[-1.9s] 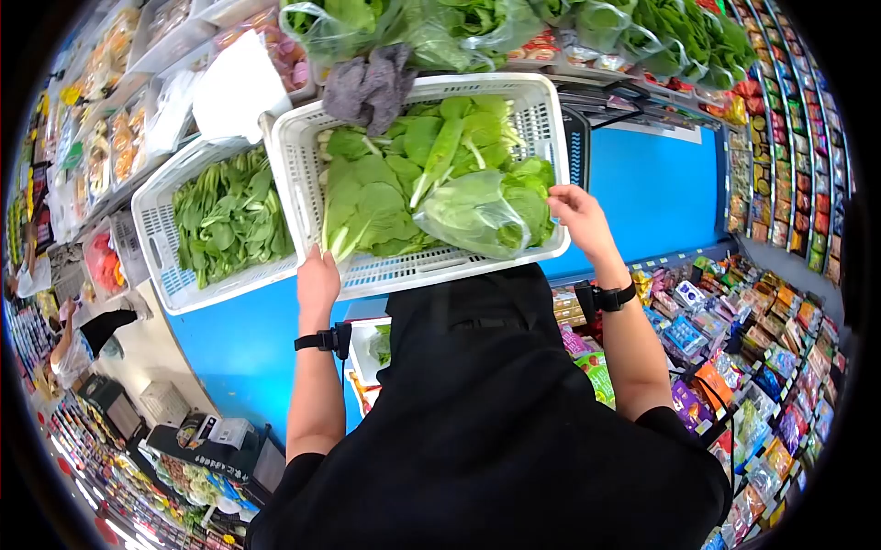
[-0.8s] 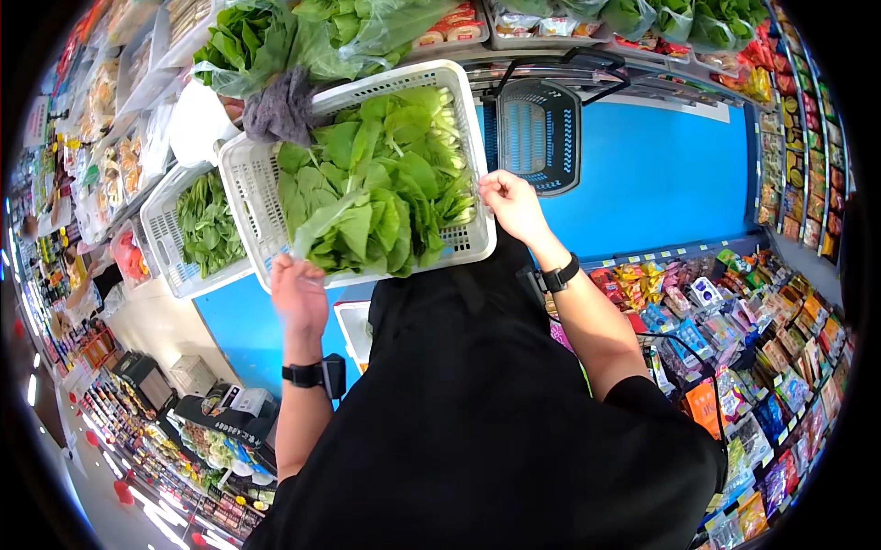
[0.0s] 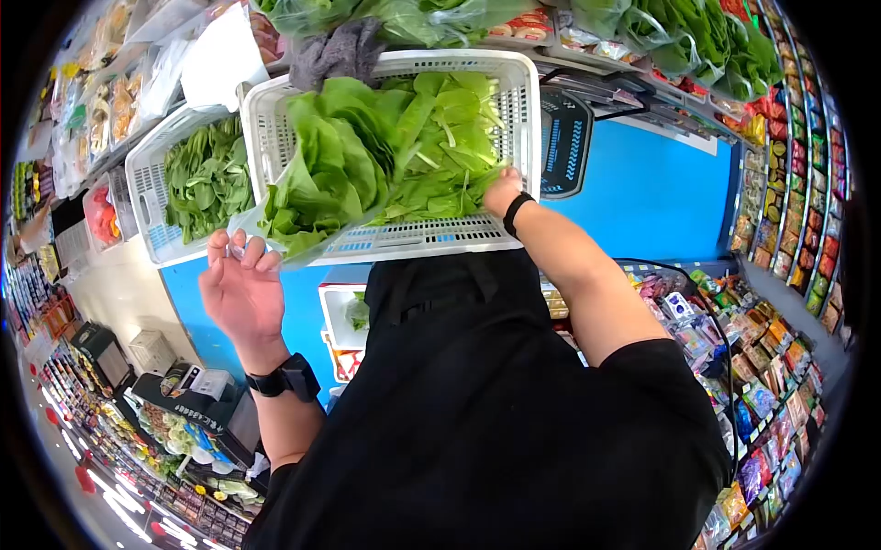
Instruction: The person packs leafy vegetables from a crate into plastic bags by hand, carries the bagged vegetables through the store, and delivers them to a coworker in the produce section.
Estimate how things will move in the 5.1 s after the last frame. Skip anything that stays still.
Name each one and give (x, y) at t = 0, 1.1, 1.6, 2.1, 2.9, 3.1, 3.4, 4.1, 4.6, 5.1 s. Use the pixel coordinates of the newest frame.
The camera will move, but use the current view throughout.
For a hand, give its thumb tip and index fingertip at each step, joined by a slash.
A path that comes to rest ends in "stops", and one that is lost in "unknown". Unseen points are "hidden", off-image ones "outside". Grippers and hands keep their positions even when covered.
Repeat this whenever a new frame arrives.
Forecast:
clear plastic bag of leafy greens: (328, 165) (290, 175) (301, 168) (297, 189) (299, 189) (313, 193) (311, 195) (308, 200) (284, 194) (294, 194)
slender bok choy stalk: (475, 186) (450, 119) (443, 92) stops
left hand: (216, 260)/(221, 232) (194, 255)/(200, 237) (211, 250)/(214, 233) (211, 271)/(213, 257) (213, 275)/(213, 260) (227, 269)/(227, 254) unknown
right hand: (500, 199)/(496, 190) (484, 155)/(482, 143) (488, 201)/(485, 199) (489, 211)/(489, 213) (492, 209)/(493, 210) (493, 205)/(494, 205) (493, 202)/(490, 202) (483, 217)/(488, 212) (495, 209)/(497, 211) (483, 216)/(495, 203)

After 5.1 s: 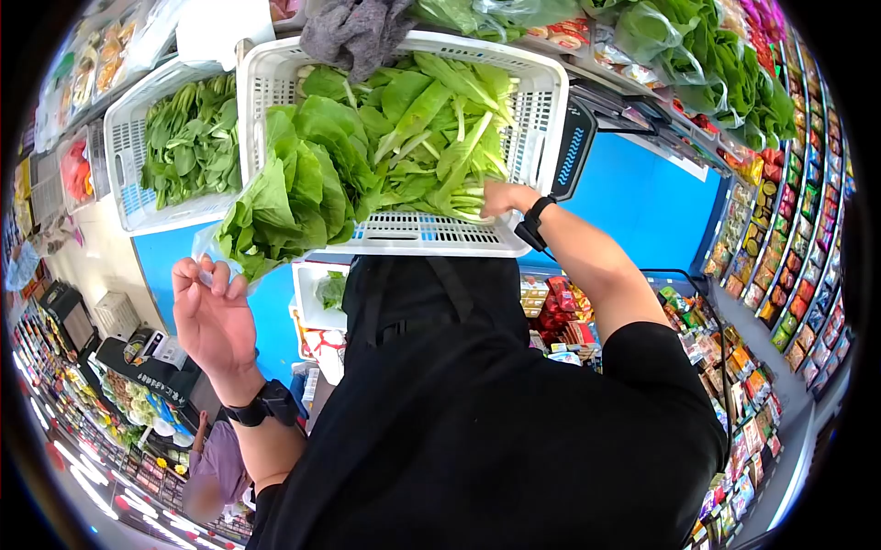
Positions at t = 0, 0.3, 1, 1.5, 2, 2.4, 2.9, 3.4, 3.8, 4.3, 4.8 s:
clear plastic bag of leafy greens: (296, 181) (304, 169) (312, 180) (308, 182) (267, 191) (290, 198) (270, 187) (299, 203) (334, 238) (392, 246) (530, 236)
small white-stemmed bok choy: hidden (424, 204) (420, 198) (451, 158) (401, 177) (401, 177) (401, 177) (401, 177) hidden hidden hidden
large broad-leaved bok choy: hidden hidden hidden hidden (461, 172) (462, 164) (475, 165) (527, 123) (483, 129) (554, 94) (642, 93)
left hand: (192, 286)/(192, 268) (197, 281)/(197, 264) (206, 275)/(206, 260) (192, 284)/(193, 270) (174, 318)/(174, 304) (178, 317)/(181, 301) (173, 315)/(174, 293) (183, 317)/(185, 285) (173, 340)/(199, 315) (252, 351)/(269, 324) (421, 294)/(418, 281)
right hand: (482, 217)/(495, 205) (475, 224)/(490, 215) (450, 218)/(461, 206) (486, 168)/(489, 161) (485, 173)/(493, 173) (487, 172)/(503, 155) (504, 175)/(518, 162) (592, 156)/(594, 141) (521, 146)/(535, 123) (637, 158)/(633, 132) (632, 163)/(615, 186)

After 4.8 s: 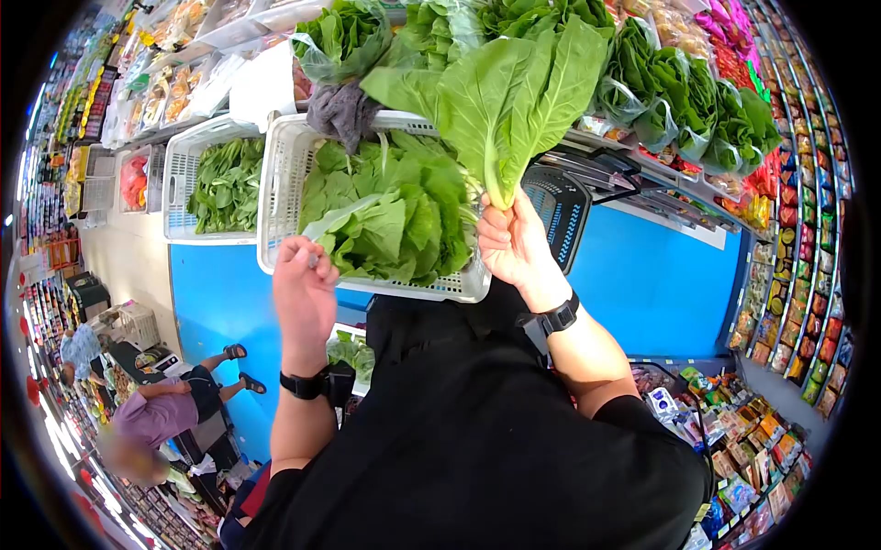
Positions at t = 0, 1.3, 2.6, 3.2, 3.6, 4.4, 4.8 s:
clear plastic bag of leafy greens: (392, 227) (441, 253) (438, 249) (439, 238) (433, 238) (423, 249) (430, 245)
large broad-leaved bok choy: (507, 113) (491, 149) (507, 232) (410, 240) (437, 257) (448, 262) (450, 259)
left hand: (300, 248)/(304, 243) (405, 255)/(383, 223) (374, 252)/(367, 249) (370, 260)/(366, 256) (367, 253)/(369, 251) (367, 266)/(360, 267) (363, 251)/(362, 251)
right hand: (517, 177)/(489, 195) (459, 203)/(457, 172) (475, 254)/(477, 231) (410, 283)/(392, 259) (433, 273)/(436, 242) (454, 266)/(458, 238) (459, 265)/(454, 246)

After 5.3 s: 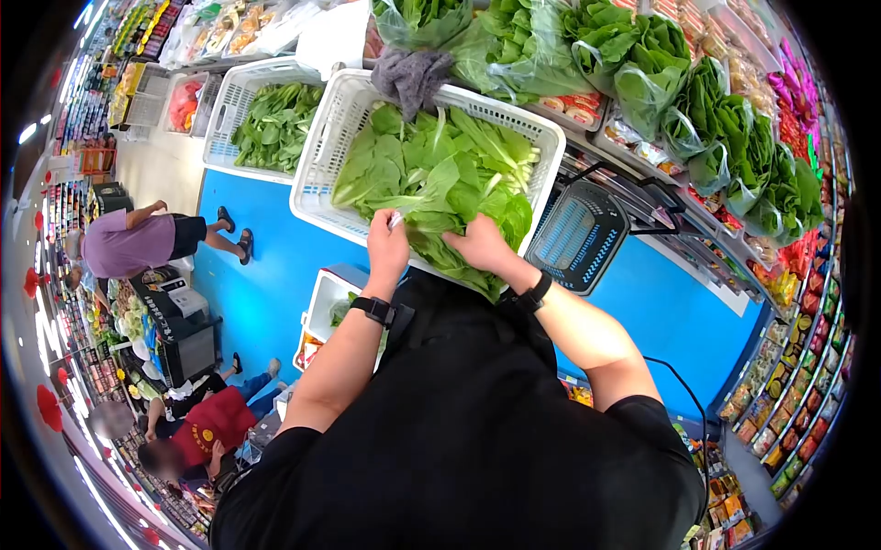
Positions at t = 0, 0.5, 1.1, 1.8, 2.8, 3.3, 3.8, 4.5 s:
clear plastic bag of leafy greens: (468, 220) (459, 224) (438, 221) (417, 220) (414, 229) (406, 228) (399, 210) (422, 206)
large broad-leaved bok choy: (454, 247) (435, 249) (426, 248) hidden hidden hidden hidden hidden
left hand: (398, 216)/(395, 211) (396, 212)/(398, 209) (402, 227)/(399, 216) (412, 239)/(405, 231) (348, 235)/(339, 227) (345, 229)/(329, 223) (335, 221)/(332, 200) (375, 208)/(379, 184)
right hand: (444, 233)/(448, 210) (436, 240)/(423, 224) (412, 247)/(426, 232) (429, 257)/(419, 240) (489, 214)/(492, 212) (451, 229)/(455, 227) (461, 203)/(461, 207) (465, 199)/(465, 205)

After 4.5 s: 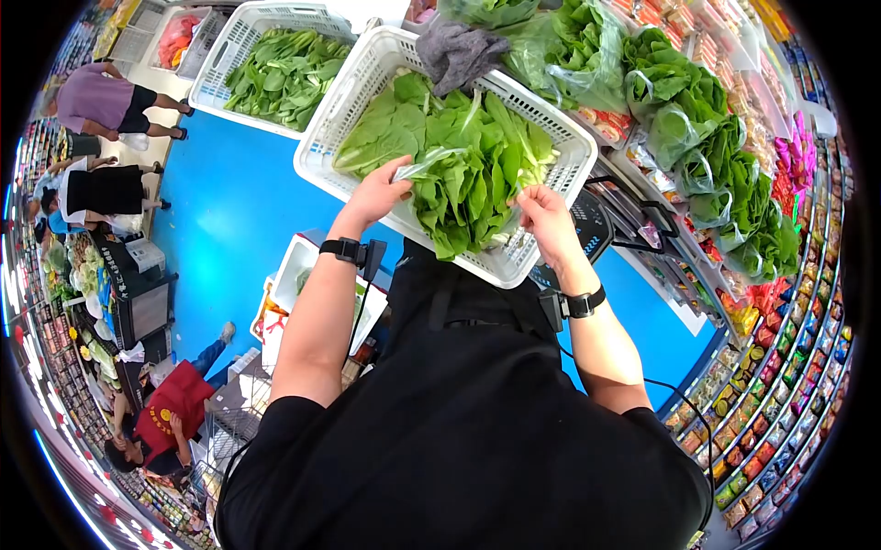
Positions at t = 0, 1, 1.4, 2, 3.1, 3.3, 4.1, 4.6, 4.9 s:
clear plastic bag of leafy greens: (465, 190) (499, 211) (520, 229) (543, 231) (492, 200) (457, 167) (418, 111) (419, 96) (416, 93)
left hand: (408, 182)/(412, 156) (434, 182)/(444, 186) (451, 201)/(445, 186) (461, 199)/(457, 193) (456, 211)/(451, 199) (412, 183)/(405, 178) (397, 110)/(384, 89) (405, 99)/(394, 102) (408, 113)/(397, 112)
right hand: (518, 194)/(516, 199) (536, 227)/(538, 214) (547, 252)/(549, 240) (514, 243)/(505, 226) (474, 230)/(467, 210) (480, 219)/(474, 201) (460, 202)/(467, 192) (453, 188)/(459, 177) (455, 182)/(461, 171)

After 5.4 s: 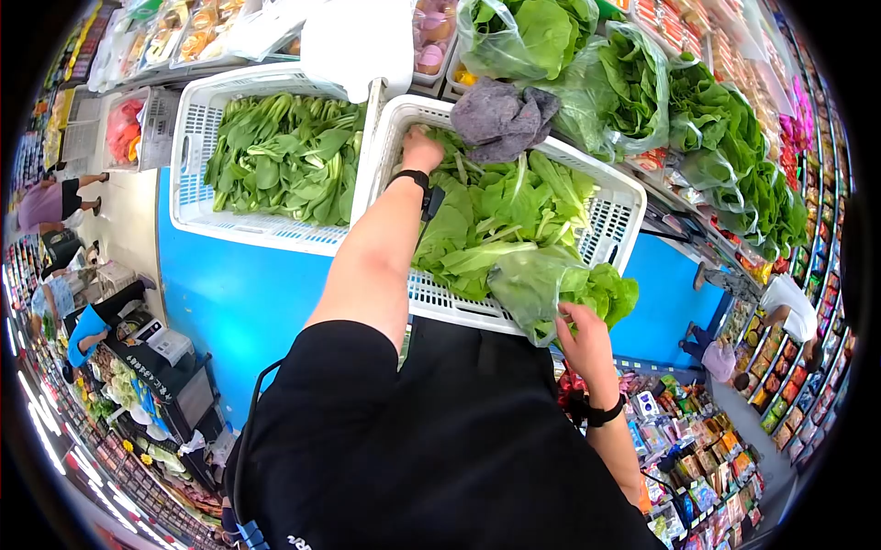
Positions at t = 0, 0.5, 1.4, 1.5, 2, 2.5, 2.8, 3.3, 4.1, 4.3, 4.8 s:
clear plastic bag of leafy greens: (557, 289) (561, 283) (585, 324) (586, 334) (603, 404) (603, 404) (603, 404) (603, 404) (608, 349) (613, 352) (635, 390)
long pale green bok choy: (440, 146) (443, 149) (423, 172) (415, 176) (425, 149) (564, 237) (581, 261) (660, 304) (655, 332) (630, 329) (617, 337)
left hand: (437, 139)/(416, 123) (431, 129)/(412, 124) (382, 173)/(369, 162) (361, 179)/(352, 170) (364, 241)/(355, 215) (477, 313)/(463, 271) (485, 317)/(485, 275) (555, 325)/(548, 277) (517, 309)/(511, 302) (519, 314)/(516, 304) (528, 330)/(518, 323)
right hand: (560, 319)/(562, 304) (564, 320)/(566, 307) (562, 304)/(563, 288) (561, 301)/(563, 285) (553, 275)/(538, 256) (531, 274)/(506, 229) (543, 336)/(524, 248) (676, 338)/(653, 269) (626, 356)/(630, 326) (597, 357)/(598, 327) (595, 359)/(610, 315)

